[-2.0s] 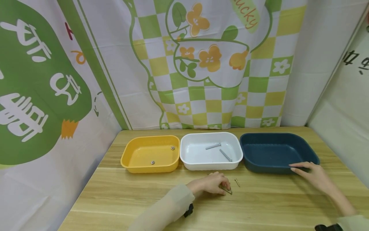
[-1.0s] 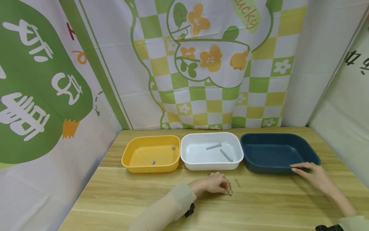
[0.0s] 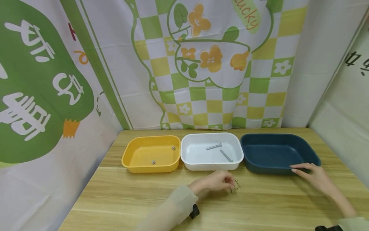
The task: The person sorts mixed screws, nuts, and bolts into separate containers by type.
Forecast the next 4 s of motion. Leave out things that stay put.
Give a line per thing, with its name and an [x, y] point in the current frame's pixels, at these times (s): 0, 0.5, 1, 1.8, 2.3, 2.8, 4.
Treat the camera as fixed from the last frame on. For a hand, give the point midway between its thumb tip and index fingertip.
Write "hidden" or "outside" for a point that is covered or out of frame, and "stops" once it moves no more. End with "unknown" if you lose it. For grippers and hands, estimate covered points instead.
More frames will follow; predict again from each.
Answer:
small brass screw: [235, 189] [242, 184] [248, 177] [258, 166] [260, 161] [262, 159] [261, 156]
left hand: [235, 186] [241, 182] [248, 176] [257, 165] [260, 161] [261, 159] [259, 163]

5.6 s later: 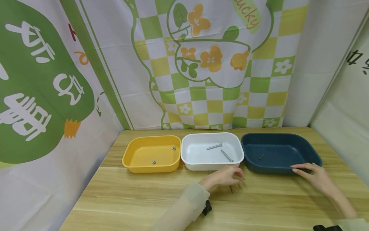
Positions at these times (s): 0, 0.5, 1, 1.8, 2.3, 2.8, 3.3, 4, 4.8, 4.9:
small brass screw: [239, 185] [239, 185] [239, 185] [238, 184] [238, 185] [238, 185] [239, 186] [244, 183] [251, 177] [253, 175]
left hand: [245, 180] [242, 181] [241, 183] [241, 185] [241, 185] [242, 186] [242, 185] [247, 183] [253, 176] [255, 175]

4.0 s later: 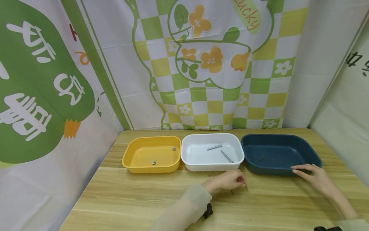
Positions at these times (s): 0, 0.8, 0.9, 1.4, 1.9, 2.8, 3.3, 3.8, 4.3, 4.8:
small brass screw: [244, 184] [251, 177] [253, 176] [258, 171] [259, 166] [260, 160] [259, 159] [251, 150] stops
left hand: [247, 184] [254, 177] [255, 176] [259, 171] [260, 166] [261, 161] [261, 160] [258, 163] [255, 170] [248, 174]

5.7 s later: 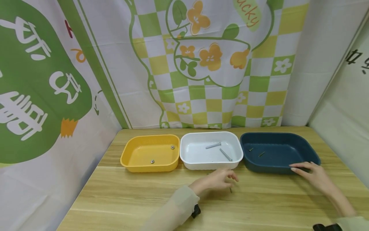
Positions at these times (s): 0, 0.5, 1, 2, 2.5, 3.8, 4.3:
left hand: [237, 182] [234, 184] [233, 185] [233, 186] stops

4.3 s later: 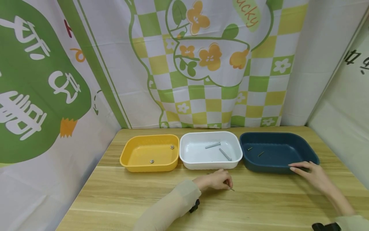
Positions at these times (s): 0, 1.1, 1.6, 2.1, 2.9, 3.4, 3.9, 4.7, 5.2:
small brass screw: [231, 188] [232, 188] [233, 187] [236, 185] [241, 179] [245, 173] [251, 167] [256, 160] [259, 159]
left hand: [232, 188] [233, 186] [234, 185] [237, 183] [241, 178] [246, 172] [251, 167] [255, 161] [257, 159]

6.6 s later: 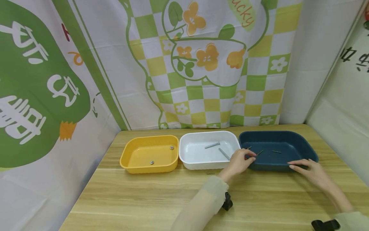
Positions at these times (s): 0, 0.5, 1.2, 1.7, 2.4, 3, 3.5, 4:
left hand: [257, 156] [255, 161] [245, 168] [234, 174] [220, 175] [215, 175] [214, 176] [217, 178]

